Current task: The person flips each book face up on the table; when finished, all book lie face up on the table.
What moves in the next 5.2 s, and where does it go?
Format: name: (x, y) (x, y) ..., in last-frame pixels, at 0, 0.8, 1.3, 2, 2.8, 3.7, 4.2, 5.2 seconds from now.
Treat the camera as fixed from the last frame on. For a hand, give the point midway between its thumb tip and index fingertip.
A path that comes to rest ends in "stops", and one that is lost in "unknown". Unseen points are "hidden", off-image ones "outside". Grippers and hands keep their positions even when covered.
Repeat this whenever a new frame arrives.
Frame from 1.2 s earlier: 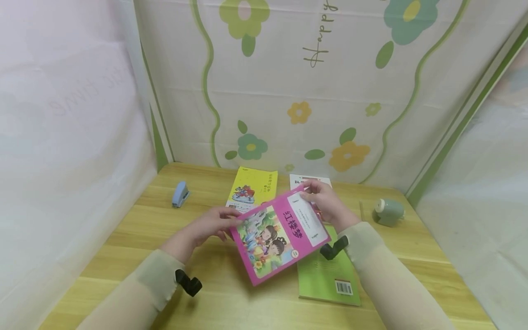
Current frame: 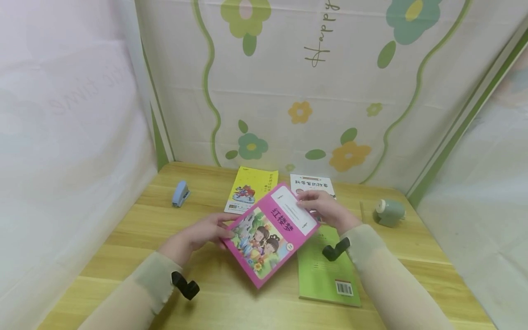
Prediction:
pink illustrated book: (271, 234) (251, 227) (243, 231) (239, 247) (235, 254) stops
left hand: (237, 227) (220, 226) (212, 240) (206, 264) (202, 272) (255, 253) (285, 270) (292, 277)
right hand: (297, 204) (289, 214) (278, 210) (270, 220) (264, 229) (308, 209) (344, 231) (337, 238)

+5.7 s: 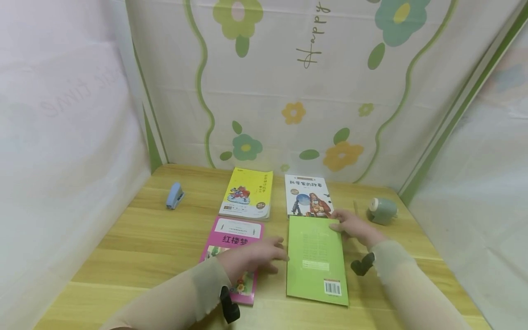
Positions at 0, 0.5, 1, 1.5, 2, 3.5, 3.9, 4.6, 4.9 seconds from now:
green book: (317, 258) (316, 247) (314, 239) (311, 231) (310, 228) (310, 221) (309, 221) (319, 237) (321, 245)
left hand: (286, 254) (291, 267) (286, 261) (281, 241) (277, 239) (281, 250) (288, 250) (282, 226) (282, 228)
right hand: (331, 226) (336, 217) (338, 213) (342, 202) (343, 198) (340, 198) (341, 195) (338, 201) (337, 206)

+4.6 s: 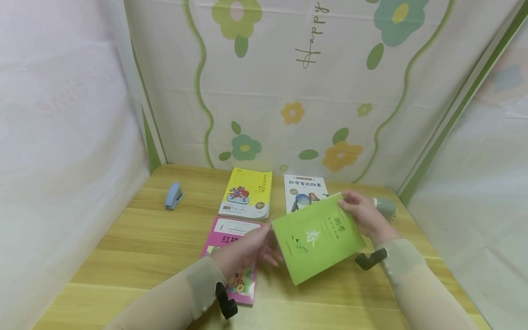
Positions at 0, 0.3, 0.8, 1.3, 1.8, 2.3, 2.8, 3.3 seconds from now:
green book: (318, 237) (321, 245) (320, 254) (316, 253) (309, 241) (307, 237) (311, 238) (313, 249)
left hand: (281, 226) (282, 228) (288, 257) (284, 255) (281, 245) (281, 244) (288, 250) (291, 267)
right hand: (338, 201) (336, 206) (326, 213) (326, 215) (338, 219) (345, 223) (340, 221) (338, 224)

